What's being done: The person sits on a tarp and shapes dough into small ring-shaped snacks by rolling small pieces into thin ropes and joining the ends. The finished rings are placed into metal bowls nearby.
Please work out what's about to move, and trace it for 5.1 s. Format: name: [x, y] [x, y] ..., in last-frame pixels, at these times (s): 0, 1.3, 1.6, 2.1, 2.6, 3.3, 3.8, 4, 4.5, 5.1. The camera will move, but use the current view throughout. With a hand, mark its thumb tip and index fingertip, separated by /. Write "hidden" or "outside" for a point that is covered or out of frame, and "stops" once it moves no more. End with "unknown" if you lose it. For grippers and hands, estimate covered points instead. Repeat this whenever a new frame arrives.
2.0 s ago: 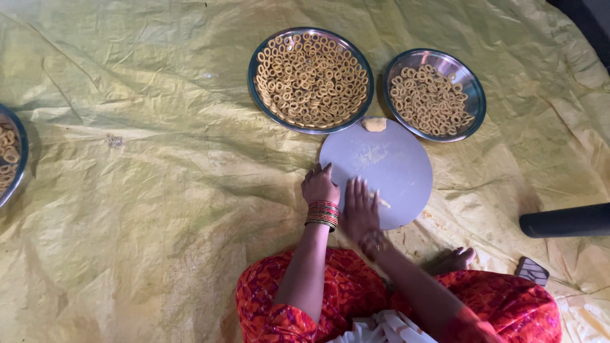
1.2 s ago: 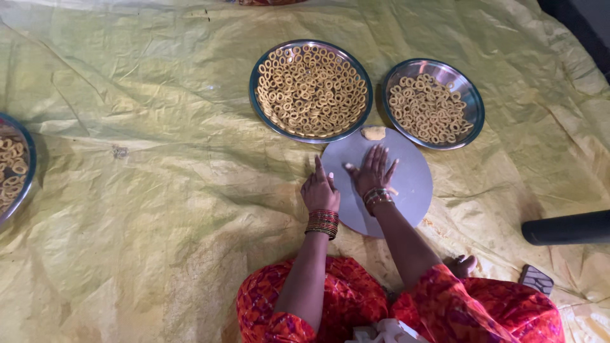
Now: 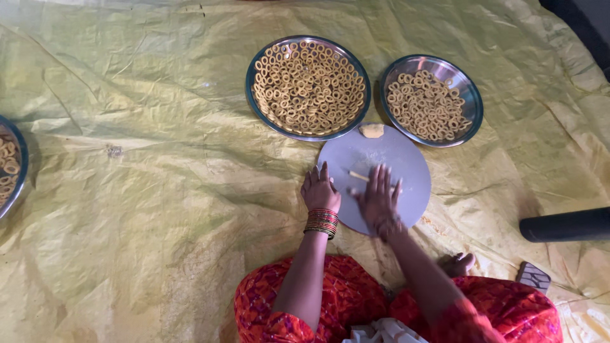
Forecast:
long thin dough rope: [369, 180] [374, 234] [374, 234] [374, 234] [374, 234] [377, 216] [372, 211] [370, 206] [356, 183] [354, 186]
left hand: [332, 180]/[323, 162] [330, 225]/[328, 217] [382, 299]/[376, 296] [404, 322]/[394, 311] [399, 289]/[390, 284] [383, 304]/[379, 290] [361, 216]/[368, 198] [364, 210]/[369, 203] [353, 183]/[353, 173] [355, 187]/[351, 168]
right hand: [354, 190]/[377, 167] [372, 260]/[373, 243] [376, 269]/[370, 253] [435, 267]/[428, 260] [477, 309]/[462, 295] [407, 222]/[404, 214] [374, 213]/[374, 205] [380, 205]/[377, 203] [383, 146]/[379, 137] [364, 196]/[362, 187]

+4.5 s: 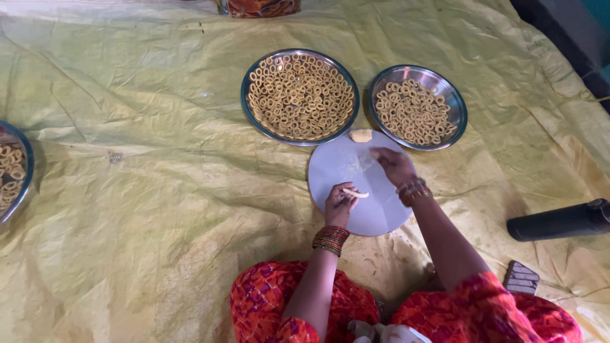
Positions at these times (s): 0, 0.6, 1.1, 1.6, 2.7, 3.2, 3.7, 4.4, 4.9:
long thin dough rope: [355, 193] [353, 197] [365, 189] [357, 192] [368, 199] [369, 186] [370, 173] [371, 179] [377, 169]
left hand: [352, 194]/[351, 184] [353, 198]/[349, 180] [334, 186]/[334, 176] [329, 183]/[328, 175] [324, 183]/[324, 175] [325, 186]/[326, 178] [327, 186]/[329, 182] [335, 189]/[336, 182] [336, 190]/[337, 182]
right hand: [379, 158]/[375, 150] [363, 206]/[360, 198] [347, 210]/[365, 182] [342, 220]/[357, 191] [340, 209]/[353, 184] [341, 190]/[362, 167] [353, 174]/[381, 155] [358, 192]/[382, 172] [365, 172]/[394, 157]

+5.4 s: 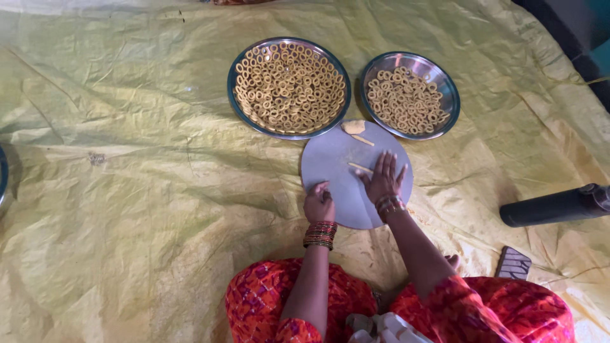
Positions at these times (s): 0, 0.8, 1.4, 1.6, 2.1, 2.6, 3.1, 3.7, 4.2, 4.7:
long thin dough rope: [368, 171] [372, 173] [370, 183] [367, 197] [361, 179] [364, 181] [365, 189] [369, 190] [377, 179] [380, 167]
left hand: [325, 191]/[327, 182] [319, 181]/[320, 177] [318, 180]/[319, 178] [317, 180]/[318, 177] [317, 181]/[318, 179] stops
right hand: [357, 171]/[385, 151] [329, 171]/[351, 148] [336, 174]/[360, 151] [332, 203]/[347, 174] [344, 179]/[367, 156] [345, 198]/[366, 174] [348, 220]/[368, 192] [357, 218]/[379, 192] [370, 205]/[391, 178] [373, 184]/[399, 161]

